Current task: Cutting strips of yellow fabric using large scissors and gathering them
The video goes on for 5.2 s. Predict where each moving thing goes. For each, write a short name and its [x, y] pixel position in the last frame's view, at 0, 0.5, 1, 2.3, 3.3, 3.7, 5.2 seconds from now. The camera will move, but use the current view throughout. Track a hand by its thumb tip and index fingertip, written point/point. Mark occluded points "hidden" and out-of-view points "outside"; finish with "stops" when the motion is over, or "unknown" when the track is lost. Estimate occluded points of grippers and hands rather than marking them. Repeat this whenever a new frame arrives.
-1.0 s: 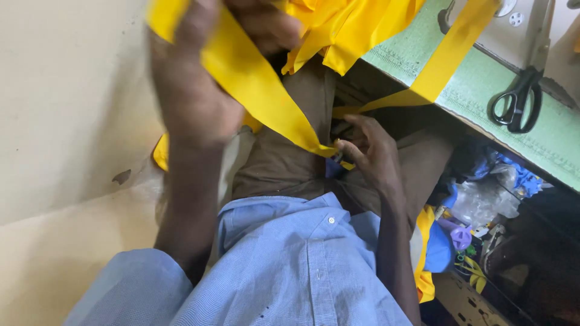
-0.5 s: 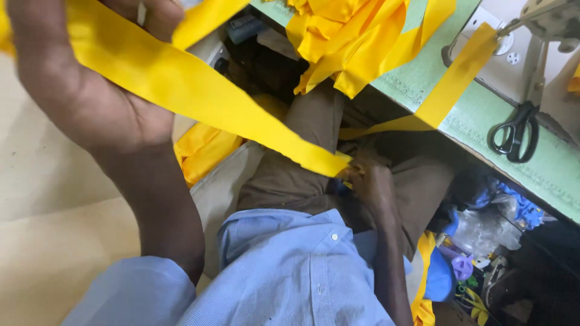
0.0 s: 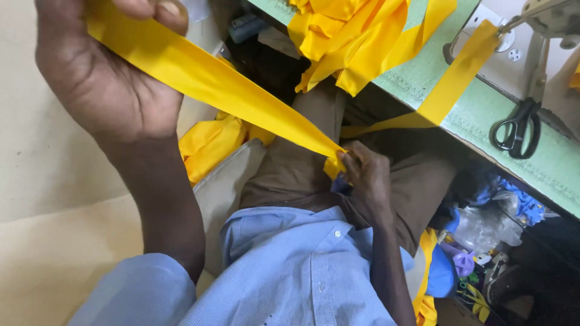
long yellow fabric strip: [208, 80] [229, 86] [291, 111] [240, 98] [302, 100] [151, 116] [336, 113]
left hand: outside/[121, 2] outside/[190, 0] [271, 66]/[313, 47] [180, 30]/[216, 9] [305, 100]/[357, 90] outside [349, 92]/[379, 90]
right hand: [341, 158]/[341, 163] [333, 146]/[333, 157] [320, 152]/[322, 165] [327, 153]/[330, 166] [309, 169]/[310, 145] [381, 173]/[385, 184] [329, 157]/[326, 155]

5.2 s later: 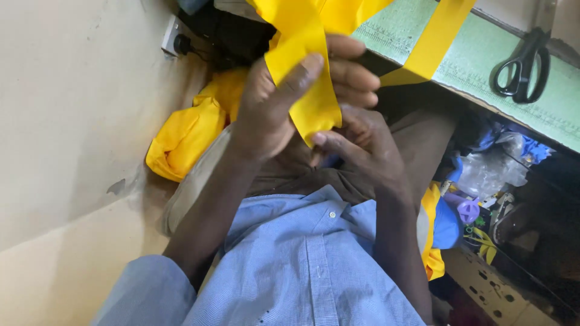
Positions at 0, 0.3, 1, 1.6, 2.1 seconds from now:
long yellow fabric strip: [308, 86] [200, 61] [180, 138] [192, 85] [172, 94]
long yellow fabric strip: [433, 47] [433, 47] [433, 47] [544, 148] hidden
right hand: [311, 138]/[309, 135] [353, 143]/[352, 131] [346, 131]/[358, 105] [547, 161]/[553, 160] unknown

